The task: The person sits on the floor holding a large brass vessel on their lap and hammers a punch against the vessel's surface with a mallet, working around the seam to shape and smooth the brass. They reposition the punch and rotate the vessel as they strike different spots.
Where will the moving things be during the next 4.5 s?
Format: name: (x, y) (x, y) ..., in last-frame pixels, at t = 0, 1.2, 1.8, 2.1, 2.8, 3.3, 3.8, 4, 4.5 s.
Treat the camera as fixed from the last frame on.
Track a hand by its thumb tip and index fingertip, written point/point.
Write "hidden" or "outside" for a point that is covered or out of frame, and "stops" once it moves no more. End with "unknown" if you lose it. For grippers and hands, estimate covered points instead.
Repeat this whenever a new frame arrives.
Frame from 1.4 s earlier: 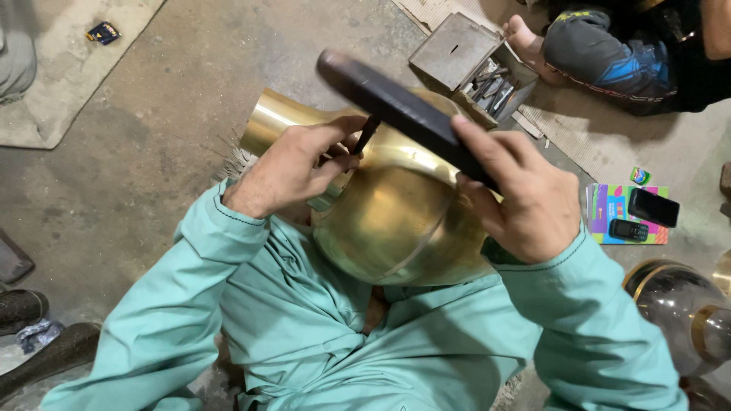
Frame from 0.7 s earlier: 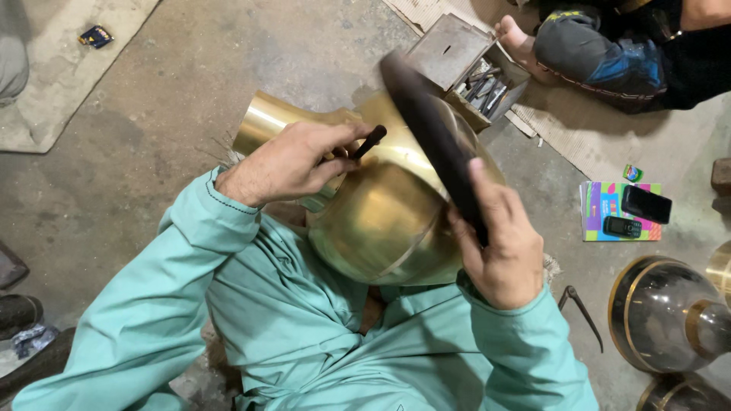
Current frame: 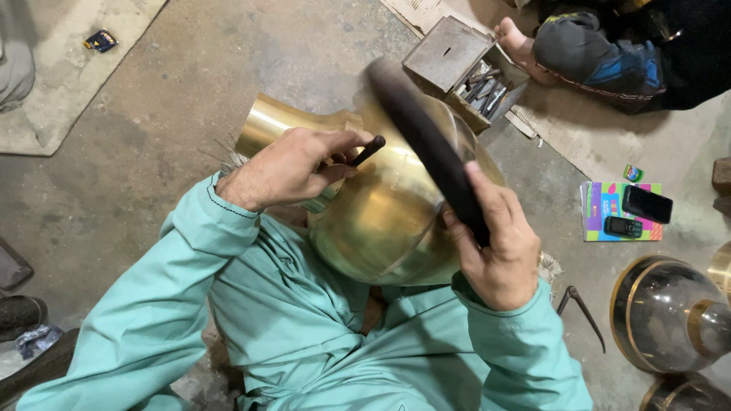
dark wooden stick mallet: (434, 154) (437, 159) (447, 163) (450, 145) (460, 138) (412, 134) (390, 124) (401, 100) (437, 99)
small dark metal punch: (364, 154) (350, 145) (360, 134) (361, 135) (357, 135) (349, 134) (341, 148) (336, 145) (347, 134)
left hand: (348, 172)/(372, 138) (339, 167)/(355, 128) (349, 159)/(367, 117) (349, 159)/(370, 117) (344, 162)/(360, 120) (330, 159)/(348, 117) (336, 169)/(339, 128) (340, 170)/(337, 127) (337, 159)/(348, 118)
right hand: (448, 216)/(466, 166) (457, 217)/(469, 165) (475, 219)/(486, 165) (473, 205)/(487, 144) (476, 187)/(491, 122) (465, 180)/(461, 114) (443, 171)/(425, 107) (450, 165)/(451, 92) (466, 167)/(474, 98)

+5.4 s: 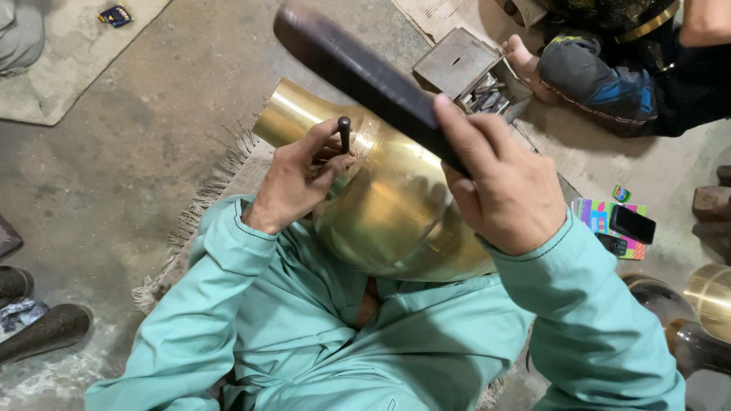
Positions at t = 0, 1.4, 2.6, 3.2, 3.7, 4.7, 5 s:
dark wooden stick mallet: (394, 100) (513, 134) (460, 145) (452, 155) (481, 145) (429, 124) (423, 143)
small dark metal punch: (345, 138) (374, 132) (370, 143) (369, 146) (368, 145) (357, 141) (338, 150)
left hand: (347, 161)/(345, 121) (361, 155)/(381, 119) (355, 165)/(377, 130) (354, 165)/(378, 131) (356, 165)/(374, 132) (350, 164)/(357, 125) (341, 163)/(340, 142)
right hand: (450, 169)/(431, 105) (487, 206)/(526, 149) (474, 208)/(491, 155) (481, 218)/(489, 158) (478, 207)/(502, 156) (476, 184)/(476, 121) (469, 173)/(414, 120)

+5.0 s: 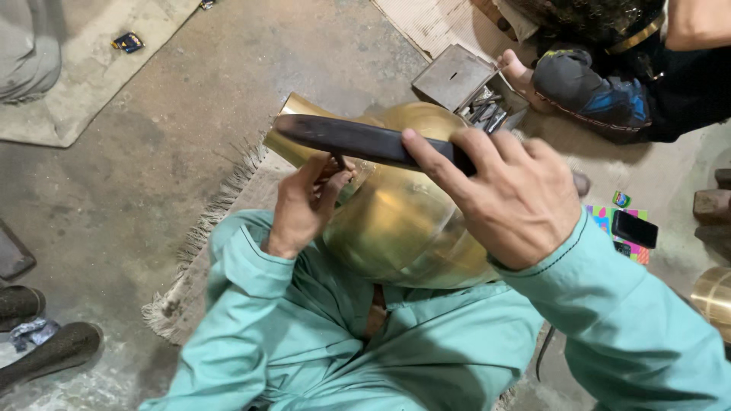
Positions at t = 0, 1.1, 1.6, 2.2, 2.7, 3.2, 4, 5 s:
dark wooden stick mallet: (423, 153) (398, 167) (410, 176) (436, 121) (461, 98) (447, 157) (464, 165) (399, 112)
small dark metal punch: (340, 163) hidden hidden (351, 142) (375, 126) (385, 137) (380, 135) (332, 146)
left hand: (343, 175)/(342, 155) (346, 173)/(316, 156) (346, 179)/(341, 170) (360, 149)/(346, 129) (368, 148)/(375, 116) (372, 156)/(391, 126) (372, 159)/(382, 122) (348, 159)/(337, 137)
right hand: (468, 180)/(413, 131) (427, 190)/(349, 148) (418, 198)/(345, 160) (466, 135)/(402, 92) (490, 166)/(485, 105) (483, 216)/(488, 157) (492, 222)/(502, 170) (464, 168)/(447, 108)

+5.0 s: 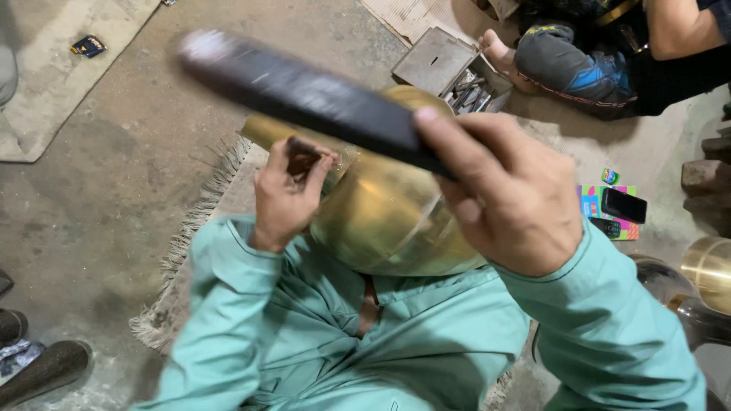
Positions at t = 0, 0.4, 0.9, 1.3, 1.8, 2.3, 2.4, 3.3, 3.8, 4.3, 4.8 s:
large brass vessel: (386, 183) (386, 183) (396, 173) (403, 168) (402, 148) (409, 147) (405, 149) (382, 137) (380, 138) (377, 138) (377, 144)
dark wooden stick mallet: (365, 120) (407, 153) (452, 124) (508, 127) (519, 98) (522, 106) (522, 107) (476, 52) (477, 56) (459, 25) (469, 13)
small dark metal punch: (308, 150) (288, 159) (265, 170) (192, 235) (167, 264) (184, 264) (184, 263) (188, 246) (188, 245) (151, 246) (287, 134)
left hand: (326, 162)/(313, 140) (327, 160)/(309, 139) (286, 176)/(270, 165) (216, 233)/(193, 219) (175, 243)/(160, 240) (188, 248)/(171, 238) (187, 249)/(172, 240) (192, 236)/(182, 227) (192, 232)/(183, 223) (155, 231)/(140, 227) (297, 153)/(292, 128)
right hand: (438, 172)/(413, 116) (403, 179)/(336, 121) (464, 188)/(477, 133) (481, 179)/(495, 153) (481, 153)/(494, 137) (491, 154)/(506, 144) (490, 155)/(506, 145) (474, 104)/(468, 88) (468, 104)/(462, 86) (447, 80)/(440, 62) (473, 86)/(452, 61)

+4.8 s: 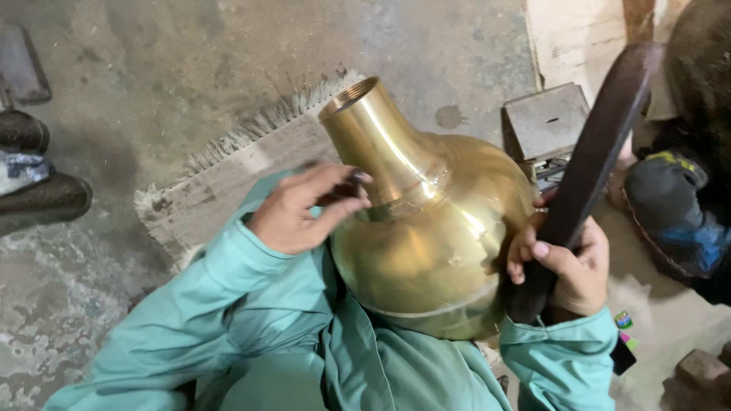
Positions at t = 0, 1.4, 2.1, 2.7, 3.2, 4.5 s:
dark wooden stick mallet: (585, 183) (638, 200) (540, 196) (565, 211) (553, 216) (575, 237)
small dark metal punch: (356, 183) (405, 185) (428, 186) (443, 200) (447, 209) (447, 215)
left hand: (354, 205)/(364, 181) (402, 203)/(410, 170) (415, 205)/(433, 172) (425, 218)/(464, 192) (414, 206)/(459, 202) (429, 220)/(467, 215)
right hand: (539, 247)/(540, 204) (551, 202)/(566, 191) (565, 201)/(573, 188) (567, 218)/(573, 199) (564, 205)/(571, 196) (559, 196)/(574, 196)

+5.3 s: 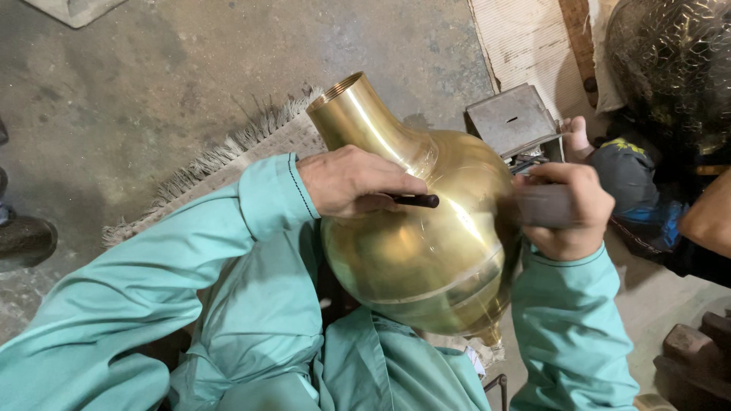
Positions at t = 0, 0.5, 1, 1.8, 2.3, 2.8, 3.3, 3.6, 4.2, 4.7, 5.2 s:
dark wooden stick mallet: (548, 205) (546, 189) (522, 190) (514, 194) (539, 183) (579, 161) (513, 174) (538, 158) (500, 164) (567, 211) hidden
small dark metal punch: (411, 200) (412, 184) (430, 183) (424, 187) (419, 184) (411, 181) (388, 184) (389, 179) (384, 175) (279, 160) hidden
left hand: (396, 210)/(431, 190) (395, 202)/(425, 173) (403, 195)/(447, 174) (392, 188)/(439, 175) (401, 203)/(438, 176) (396, 198)/(421, 170) (387, 198)/(405, 170) (383, 197)/(394, 168) (378, 191)/(379, 159) (283, 157)/(291, 148) (357, 153)/(360, 149)
right hand: (522, 182)/(535, 176) (540, 190)/(553, 176) (539, 207)/(545, 185) (534, 199)/(538, 177) (526, 193)/(527, 175) (516, 173)/(531, 181) (530, 176)/(533, 152) (531, 174)/(533, 152) (527, 162)/(526, 144) (539, 224)/(538, 217) (497, 244)/(492, 243)

